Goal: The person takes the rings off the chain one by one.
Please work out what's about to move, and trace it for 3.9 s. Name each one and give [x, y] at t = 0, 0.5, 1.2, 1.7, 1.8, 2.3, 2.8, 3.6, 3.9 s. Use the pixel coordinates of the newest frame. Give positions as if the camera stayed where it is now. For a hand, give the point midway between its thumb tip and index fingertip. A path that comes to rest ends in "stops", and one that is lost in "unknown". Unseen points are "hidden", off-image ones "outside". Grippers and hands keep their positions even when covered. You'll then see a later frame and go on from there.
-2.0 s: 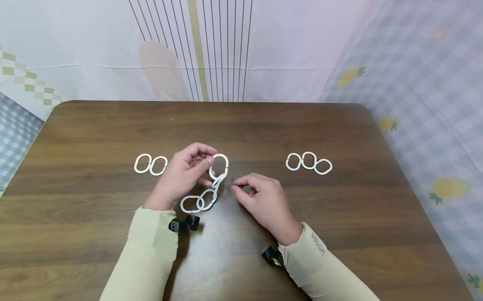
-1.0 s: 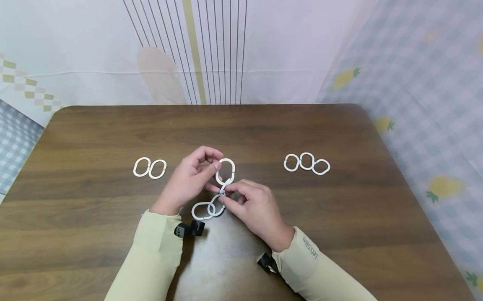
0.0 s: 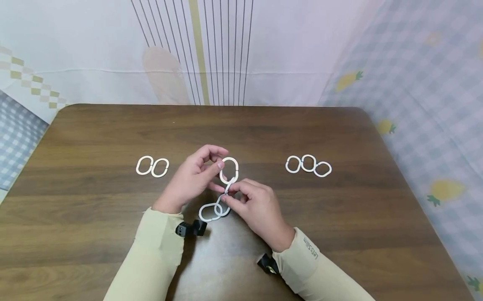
white plastic ring: [229, 171] [230, 172] [225, 172] [221, 177] [220, 177] [220, 177] [219, 177] [212, 173] [214, 175]
white plastic ring: [226, 194] [227, 190] [229, 189] [230, 185] [230, 185] [229, 188] stops
chain of white plastic rings: [215, 209] [224, 210] [232, 207] [238, 202] stops
left hand: [229, 159] [231, 162] [226, 162] [225, 167] [225, 166] [224, 166] [223, 167] [216, 164] [217, 164]
right hand: [226, 196] [229, 193] [235, 185] [238, 182] [237, 182] [237, 186] [237, 187] [237, 186] [236, 183]

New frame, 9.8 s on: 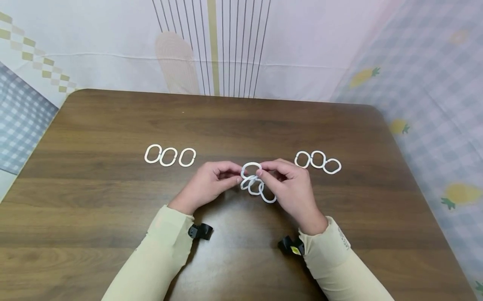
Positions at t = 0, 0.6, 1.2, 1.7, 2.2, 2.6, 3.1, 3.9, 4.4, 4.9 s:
white plastic ring: [248, 181] [245, 187] [243, 186] [251, 183] [250, 180] [247, 178] [243, 174] [239, 170] [238, 169] [236, 168]
chain of white plastic rings: [263, 190] [257, 189] [252, 195] [243, 193] [239, 193] [238, 191] [237, 189] [234, 185] stops
left hand: [246, 177] [250, 178] [252, 181] [249, 180] [247, 176] [245, 174] [241, 170] [236, 166] stops

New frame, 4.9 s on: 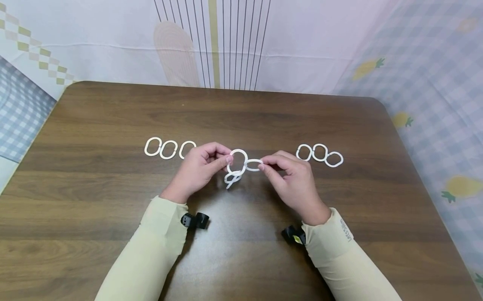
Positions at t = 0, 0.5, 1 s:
white plastic ring: [254, 165] [263, 158] [274, 154]
right hand: [262, 164] [271, 158] [280, 154]

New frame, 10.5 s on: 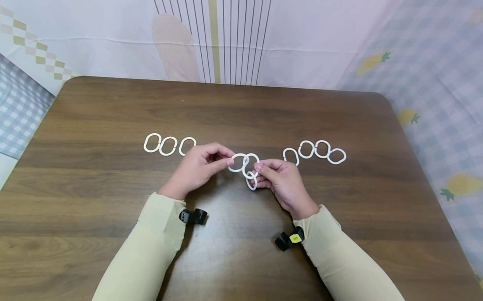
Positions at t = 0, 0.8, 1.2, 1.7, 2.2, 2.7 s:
white plastic ring: [238, 163] [235, 162] [227, 158] [217, 156] [205, 153] [202, 152]
left hand: [236, 159] [233, 158] [225, 154] [215, 152] [201, 152] [197, 151]

